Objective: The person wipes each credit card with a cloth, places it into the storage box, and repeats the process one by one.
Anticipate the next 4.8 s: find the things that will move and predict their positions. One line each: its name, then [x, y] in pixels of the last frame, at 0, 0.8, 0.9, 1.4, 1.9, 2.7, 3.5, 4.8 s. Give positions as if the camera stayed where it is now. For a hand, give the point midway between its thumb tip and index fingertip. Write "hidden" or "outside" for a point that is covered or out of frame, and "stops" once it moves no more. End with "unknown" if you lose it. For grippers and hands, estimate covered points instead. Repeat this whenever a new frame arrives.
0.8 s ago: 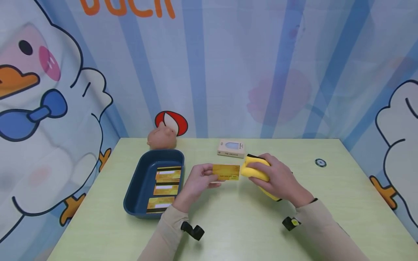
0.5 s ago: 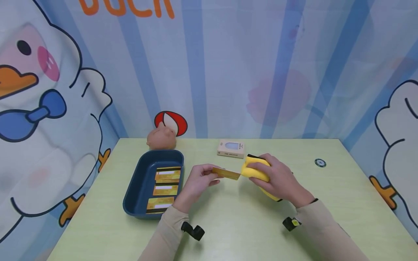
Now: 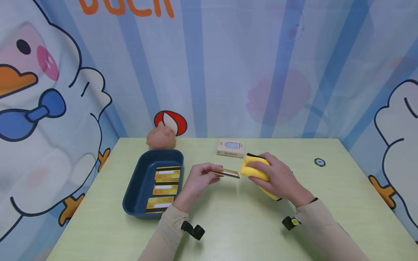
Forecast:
gold credit card: [226, 173] [227, 171] [228, 171] [221, 174] [221, 173] [220, 173] [225, 169] [206, 168]
yellow cloth with black edge: [257, 172] [255, 171] [253, 170] [237, 169] [230, 171] [237, 172] [249, 171] [266, 171]
left hand: [220, 168] [223, 167] [222, 166] [226, 166] [230, 169] [226, 166] [222, 164] [202, 164]
right hand: [245, 170] [244, 169] [243, 169] [229, 170] [221, 173] [229, 174] [239, 172] [253, 166]

